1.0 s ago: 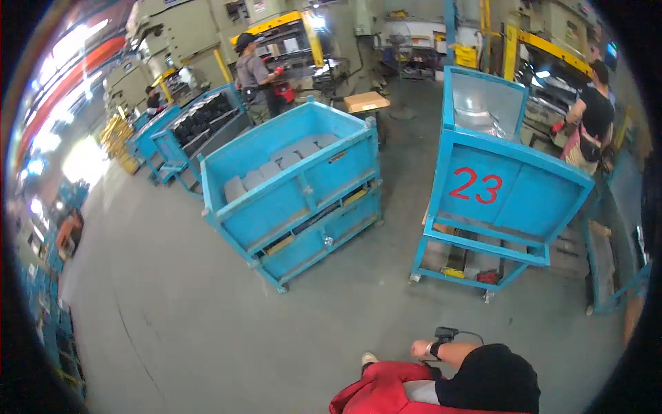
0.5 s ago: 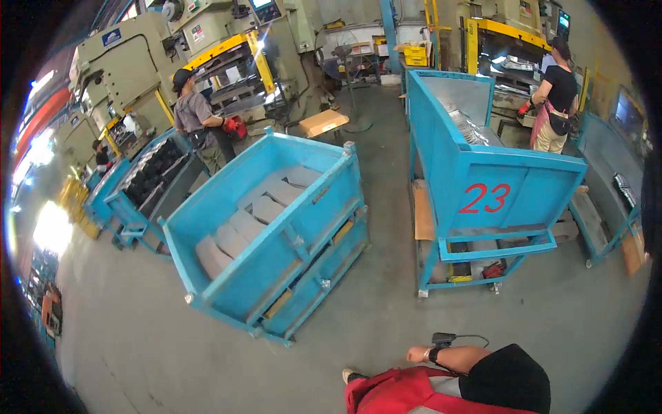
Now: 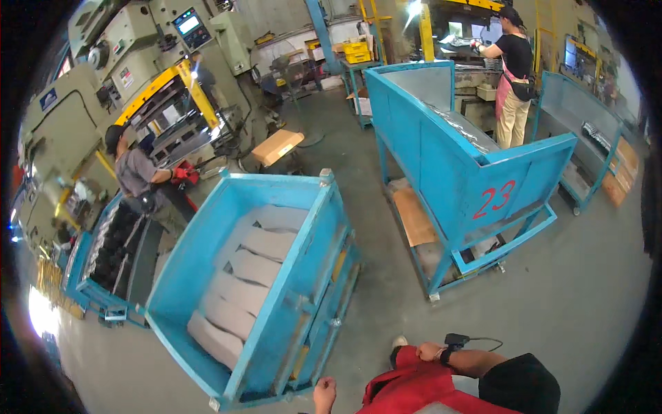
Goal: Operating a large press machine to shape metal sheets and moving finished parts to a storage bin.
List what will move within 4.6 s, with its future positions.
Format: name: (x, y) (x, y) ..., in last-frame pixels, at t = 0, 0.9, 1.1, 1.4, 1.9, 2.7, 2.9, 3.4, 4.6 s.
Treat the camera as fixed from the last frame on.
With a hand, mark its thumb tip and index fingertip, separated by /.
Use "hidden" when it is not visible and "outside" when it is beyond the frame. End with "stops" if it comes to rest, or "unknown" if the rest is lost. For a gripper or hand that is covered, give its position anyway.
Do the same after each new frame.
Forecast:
left hand: (333, 382)/(328, 379) (307, 253)/(303, 251) (312, 249)/(307, 248) (310, 234)/(305, 234) (333, 207)/(329, 211) (329, 201)/(327, 206) (327, 202)/(325, 207) (326, 218)/(324, 222) (325, 323)/(324, 321)
right hand: (417, 357)/(416, 356) (380, 278)/(383, 278) (379, 255)/(382, 254) (381, 240)/(384, 239) (378, 222)/(380, 222) (386, 210)/(389, 211) (379, 215)/(382, 216) (375, 225)/(376, 225) (364, 253)/(359, 239)

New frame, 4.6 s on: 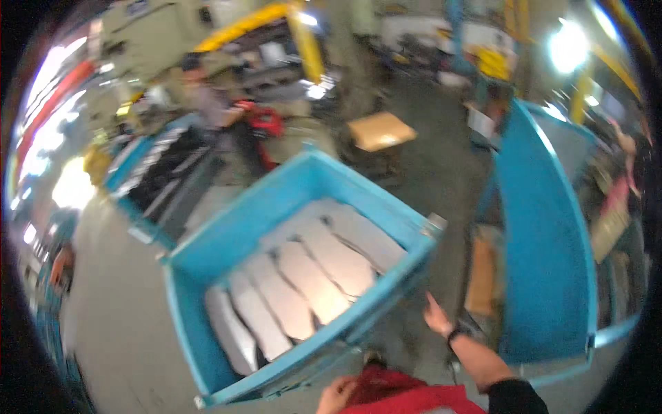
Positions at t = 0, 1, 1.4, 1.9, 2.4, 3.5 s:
left hand: (353, 383)/(354, 377) outside outside (151, 396)/(153, 395) (133, 364)/(136, 365) (119, 283)/(122, 284)
right hand: (429, 312)/(432, 294) outside (267, 404)/(271, 404) (203, 381)/(206, 380) (185, 344)/(189, 344) (151, 272)/(153, 272)

